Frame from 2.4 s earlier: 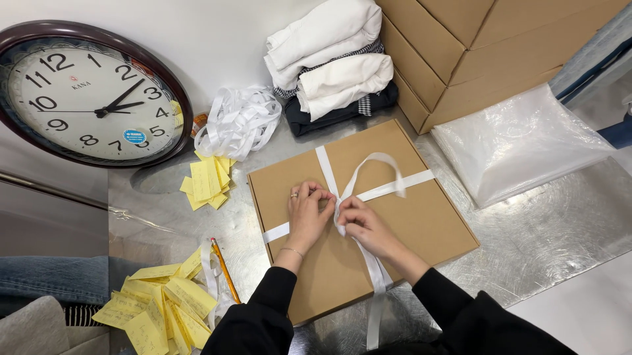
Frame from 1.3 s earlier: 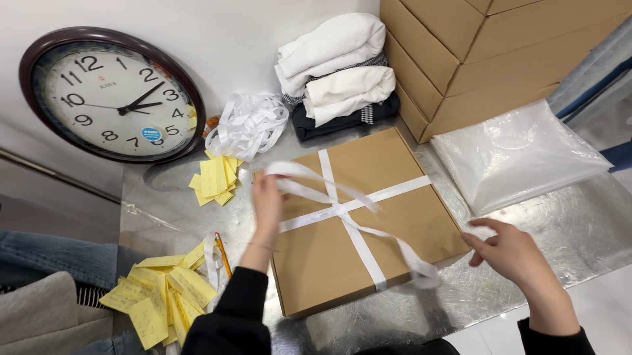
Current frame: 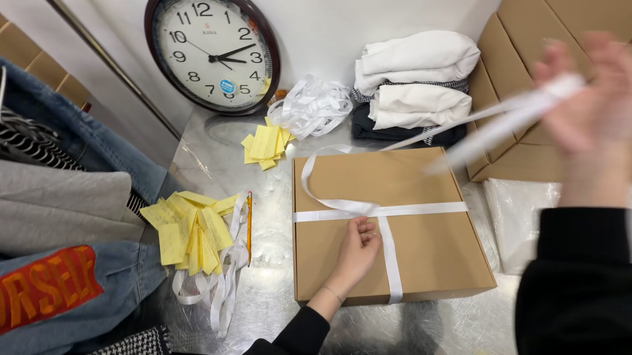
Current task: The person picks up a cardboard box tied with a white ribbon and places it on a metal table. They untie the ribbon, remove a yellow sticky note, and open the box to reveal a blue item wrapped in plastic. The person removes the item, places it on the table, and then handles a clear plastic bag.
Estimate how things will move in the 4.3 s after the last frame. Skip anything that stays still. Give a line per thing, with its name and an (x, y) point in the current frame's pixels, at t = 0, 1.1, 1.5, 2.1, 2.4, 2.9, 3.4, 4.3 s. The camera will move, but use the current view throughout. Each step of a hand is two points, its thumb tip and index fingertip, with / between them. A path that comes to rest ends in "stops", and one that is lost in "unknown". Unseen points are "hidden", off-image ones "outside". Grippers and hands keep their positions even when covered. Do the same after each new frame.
white ribbon: (377, 210) (438, 219) (430, 207) (417, 113) (333, 38) (317, 82) (374, 215) (427, 112)
left hand: (375, 236)/(366, 221) (411, 272)/(414, 273) (438, 204)/(418, 190) (402, 74)/(395, 76) outside (276, 55)/(274, 58) (331, 148)/(308, 128) (416, 106)/(431, 120)
right hand: (603, 46)/(594, 44) (604, 322)/(573, 314) outside (498, 278)/(509, 265) (384, 166)/(394, 139) (471, 98)/(468, 93) (490, 158)/(490, 137) (440, 106)/(431, 116)

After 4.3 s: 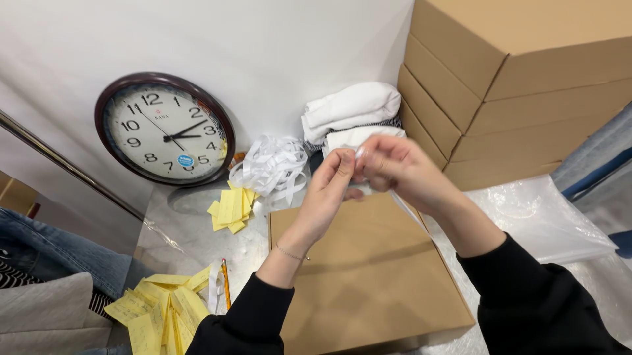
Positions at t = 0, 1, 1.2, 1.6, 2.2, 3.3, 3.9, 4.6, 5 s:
white ribbon: (357, 158) (358, 170) (369, 184) (486, 133) (362, 177) (487, 176) (408, 218) (344, 252) (304, 218)
left hand: (347, 155)/(364, 162) (334, 100)/(342, 112) (333, 119)/(367, 130) (412, 229)/(474, 263) (303, 63)/(326, 90) (393, 228)/(395, 254) (446, 148)/(418, 182) (348, 270)/(322, 190) (329, 212)/(329, 200)
right hand: (365, 152)/(361, 160) (398, 219)/(385, 249) (386, 215)/(398, 243) (528, 36)/(533, 71) (418, 211)/(350, 259) outside (426, 234)/(385, 151) (343, 244)/(356, 253) (297, 176)/(303, 197)

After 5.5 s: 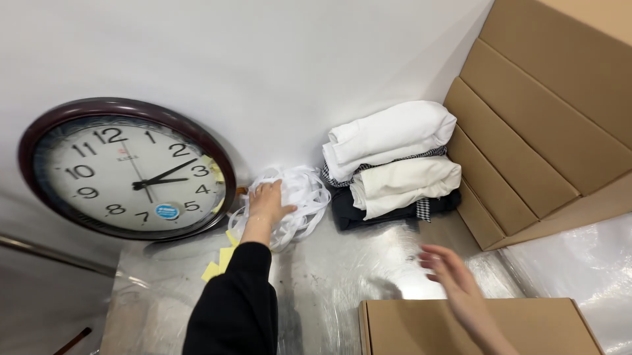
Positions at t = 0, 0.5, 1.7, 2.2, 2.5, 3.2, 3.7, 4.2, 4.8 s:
brown cardboard box: (474, 329) (474, 329) outside outside outside outside outside (405, 330) (408, 342)
left hand: (295, 204)/(278, 178) (329, 286)/(321, 270) outside outside outside outside/(263, 337) (311, 335)/(255, 283) (295, 304)/(256, 265) (305, 325)/(258, 284)
right hand: (435, 260)/(422, 251) (503, 325)/(491, 315) outside outside outside (468, 352)/(478, 317) outside outside outside

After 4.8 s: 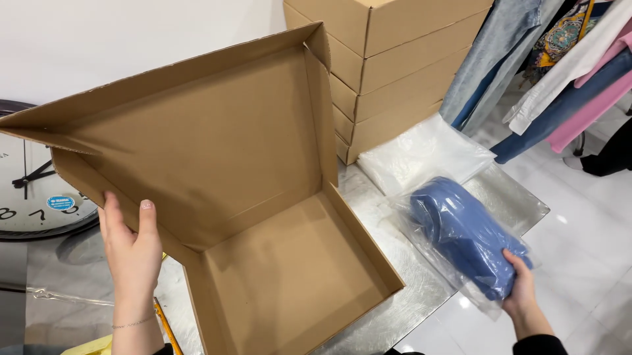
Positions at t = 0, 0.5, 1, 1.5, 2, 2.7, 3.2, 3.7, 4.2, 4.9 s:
brown cardboard box: (252, 212) (275, 234) (318, 281) (309, 284) (325, 244) (293, 210) (308, 226) (303, 237) (289, 241) outside
clear plastic bag: (459, 245) (447, 252) stops
left hand: (145, 203)/(110, 193) (80, 321)/(147, 277) outside outside outside outside/(89, 304) (156, 350)/(126, 322) outside/(114, 307) (221, 333)/(212, 330) (336, 89)/(297, 50)
right hand: (508, 250)/(500, 248) (453, 201)/(444, 199) (398, 230)/(382, 227) (373, 269)/(379, 245) (434, 192)/(398, 192) (412, 134)/(384, 125) (388, 166)/(375, 146) (393, 221)/(383, 189) (365, 239)/(365, 234) outside

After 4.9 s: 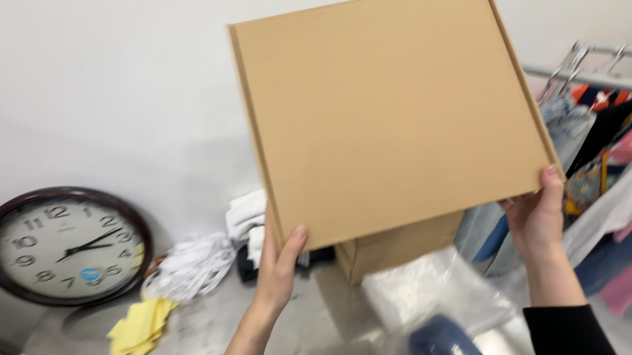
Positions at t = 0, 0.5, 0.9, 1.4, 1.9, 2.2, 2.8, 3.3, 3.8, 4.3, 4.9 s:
brown cardboard box: (390, 118) (405, 113) (393, 124) (392, 138) (392, 138) hidden hidden hidden hidden hidden hidden
folded blue garment: (442, 337) (442, 337) (442, 337) (442, 337) outside outside outside outside (265, 341) stops
clear plastic bag: (439, 333) (439, 333) (439, 333) (439, 333) outside outside outside outside outside outside outside
left hand: (299, 227)/(282, 191) (385, 124)/(343, 125) (369, 140)/(339, 135) (380, 286)/(366, 287) outside outside outside (210, 350)/(219, 342) outside outside outside
right hand: (546, 169)/(525, 155) (522, 92)/(507, 96) (494, 104)/(488, 101) (490, 259)/(492, 250) outside outside outside outside outside outside outside

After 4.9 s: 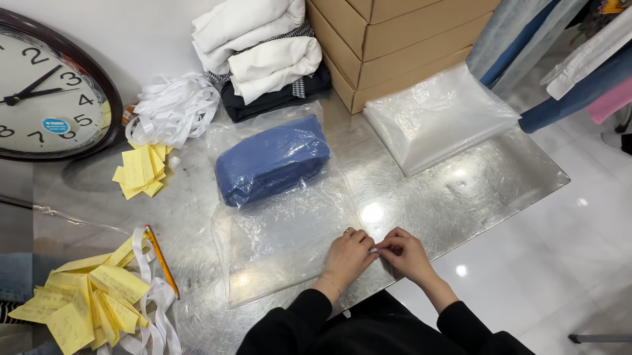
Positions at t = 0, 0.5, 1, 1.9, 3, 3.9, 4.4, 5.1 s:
folded blue garment: (272, 161) (272, 161) (272, 161) (286, 169) (280, 171) (470, 192) (295, 114) (295, 99)
clear plastic bag: (281, 209) (293, 200) (295, 203) (307, 199) (329, 178) (268, 209) stops
left hand: (374, 254)/(371, 248) (282, 283)/(280, 278) (301, 293)/(286, 278) (338, 198)/(342, 203) (240, 197)/(232, 205) (166, 238)/(147, 232) (297, 237)/(268, 212) (299, 233)/(265, 207)
right hand: (380, 253)/(377, 249) (382, 244)/(384, 246) (389, 234)/(392, 235) (303, 170)/(310, 183) (273, 158)/(271, 174) (489, 194)/(473, 201) (299, 109)/(296, 122) (300, 112)/(309, 125)

